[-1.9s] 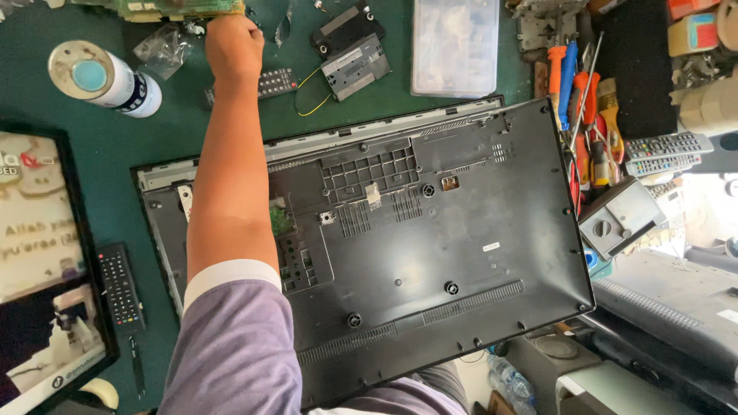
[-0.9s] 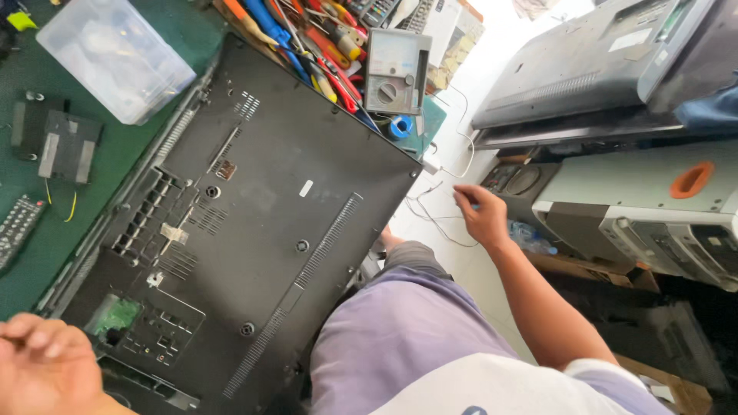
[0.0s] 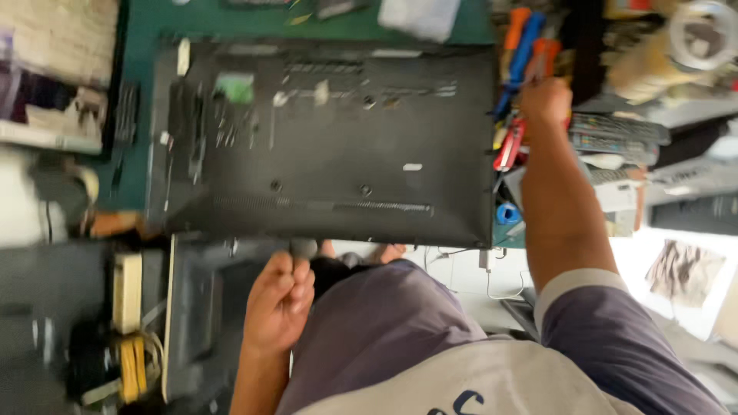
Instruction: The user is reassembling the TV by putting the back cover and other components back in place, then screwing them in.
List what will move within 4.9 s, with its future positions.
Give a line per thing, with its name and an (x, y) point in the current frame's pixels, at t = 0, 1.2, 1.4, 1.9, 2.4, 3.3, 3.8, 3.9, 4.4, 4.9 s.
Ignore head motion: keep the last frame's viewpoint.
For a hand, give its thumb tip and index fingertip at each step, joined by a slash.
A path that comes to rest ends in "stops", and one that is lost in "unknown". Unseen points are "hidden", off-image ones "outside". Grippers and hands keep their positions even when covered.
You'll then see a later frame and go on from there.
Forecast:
long screwdriver with yellow and black handle: (540, 86) (410, 247) (396, 255) (328, 223) (245, 199) outside outside outside outside outside
left hand: (289, 282)/(286, 280) (281, 239)/(288, 236) (273, 237)/(282, 239) (188, 199)/(198, 204) (132, 133)/(143, 138) (160, 36)/(155, 41) (183, 47)/(169, 53) (182, 48)/(168, 53) (173, 46)/(164, 53) (176, 46)/(161, 55)
right hand: (530, 62)/(539, 76) (420, 265)/(408, 253) (405, 276)/(392, 260) (325, 246)/(312, 232) (211, 202)/(199, 201) outside outside outside outside outside

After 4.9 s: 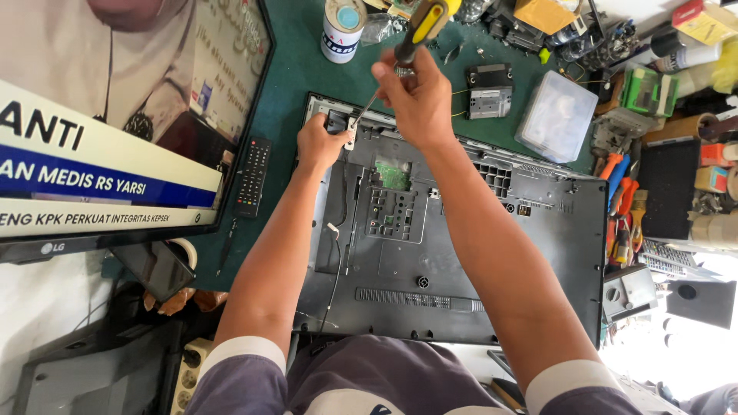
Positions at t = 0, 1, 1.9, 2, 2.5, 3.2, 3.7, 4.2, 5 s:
long screwdriver with yellow and black handle: (395, 63) (392, 62) (555, 235) (552, 266) (610, 333) (643, 358) (587, 334) (554, 293) (467, 114)
left hand: (356, 132)/(333, 136) (354, 139)/(335, 138) (335, 204)/(331, 182) (358, 245)/(350, 225) (450, 334)/(435, 303) (475, 345)/(458, 330) (411, 299)/(400, 277) (359, 262)/(357, 246) (343, 145)/(314, 125)
right hand: (382, 72)/(389, 75) (390, 61)/(407, 53) (600, 251)/(594, 236) (603, 285)/(593, 269) (668, 359)/(654, 335) (694, 387)/(682, 360) (634, 365)/(632, 339) (599, 320)/(599, 293) (438, 124)/(446, 122)

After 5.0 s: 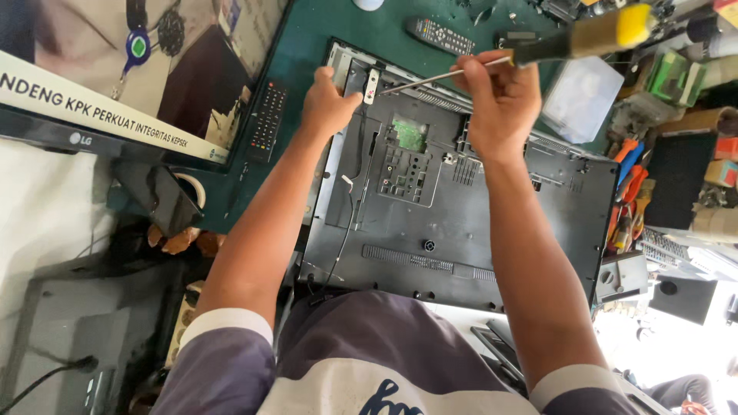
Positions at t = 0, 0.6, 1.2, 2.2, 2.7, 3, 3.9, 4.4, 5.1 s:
long screwdriver with yellow and black handle: (507, 60) (442, 47) (440, 33) (449, 44) (448, 29) (464, 37) (570, 273) (636, 308) (642, 197)
left hand: (365, 94)/(335, 70) (370, 103)/(358, 102) (377, 102)/(359, 97) (355, 103)/(321, 97) (365, 101)/(337, 90) (368, 103)/(347, 96) (375, 102)/(344, 86) (318, 180)/(299, 164) (320, 342)/(307, 339)
right hand: (475, 70)/(484, 67) (422, 64)/(430, 60) (413, 57)/(419, 45) (431, 67)/(427, 71) (430, 52)/(429, 54) (449, 44)/(440, 22) (597, 304)/(558, 293) (621, 324)/(631, 313) (628, 202)/(627, 205)

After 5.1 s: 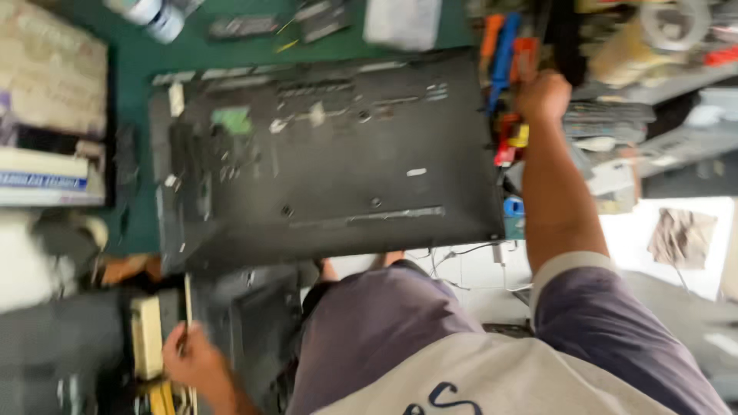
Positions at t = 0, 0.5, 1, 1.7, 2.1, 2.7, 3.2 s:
small black module with thin cable: hidden (233, 279) (242, 275) (384, 251) (426, 172) (436, 126) (436, 126)
left hand: (197, 313)/(185, 313) (229, 290)/(200, 275) (181, 267)/(195, 257) (228, 254)/(252, 238) (260, 275)/(268, 273) (235, 276)/(240, 286) (179, 178)/(161, 178)
right hand: (522, 87)/(529, 91) (537, 151)/(535, 153) (304, 296)/(310, 262) (383, 243)/(383, 233) (427, 158)/(429, 154) (483, 134)/(493, 122) (502, 215)/(520, 207)

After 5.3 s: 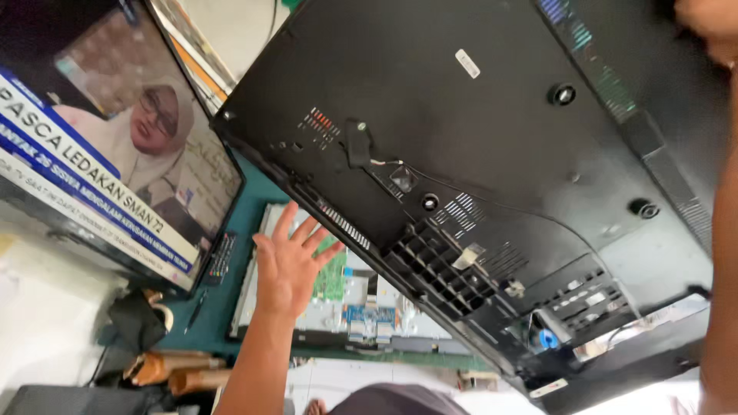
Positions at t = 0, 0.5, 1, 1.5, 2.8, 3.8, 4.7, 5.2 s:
black TV back cover: hidden (461, 272) (365, 293) (350, 284) (365, 284) stops
small black module with thin cable: (359, 143) (381, 339) (305, 363) (299, 350) (309, 331) (306, 333) (343, 352) (328, 367)
left hand: (262, 246)/(296, 208) (387, 375)/(382, 374) (306, 396)/(310, 372) (286, 378)/(297, 361) (304, 357)/(305, 345) (307, 354)/(308, 338) (294, 386)/(285, 350) (282, 378)/(272, 356)

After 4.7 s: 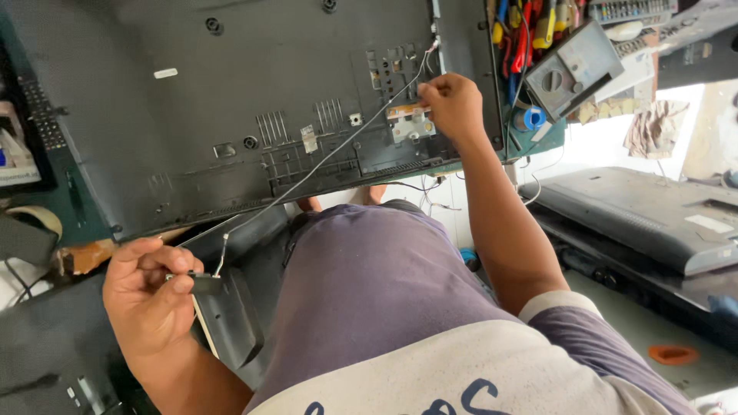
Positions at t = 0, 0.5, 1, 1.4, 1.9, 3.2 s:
small black module with thin cable: (203, 284) (201, 281) (180, 219) (149, 215) (135, 219) (159, 218)
left hand: (189, 289)/(157, 253) (180, 272)/(156, 251) (161, 216)/(141, 214) (132, 216)/(115, 215) (122, 214)/(116, 216) (156, 235)/(155, 226)
right hand: (427, 93)/(426, 98) (411, 92)/(426, 86) (406, 128)/(420, 116) (403, 103)/(418, 106) (146, 237)/(127, 213) (171, 226)/(165, 212)

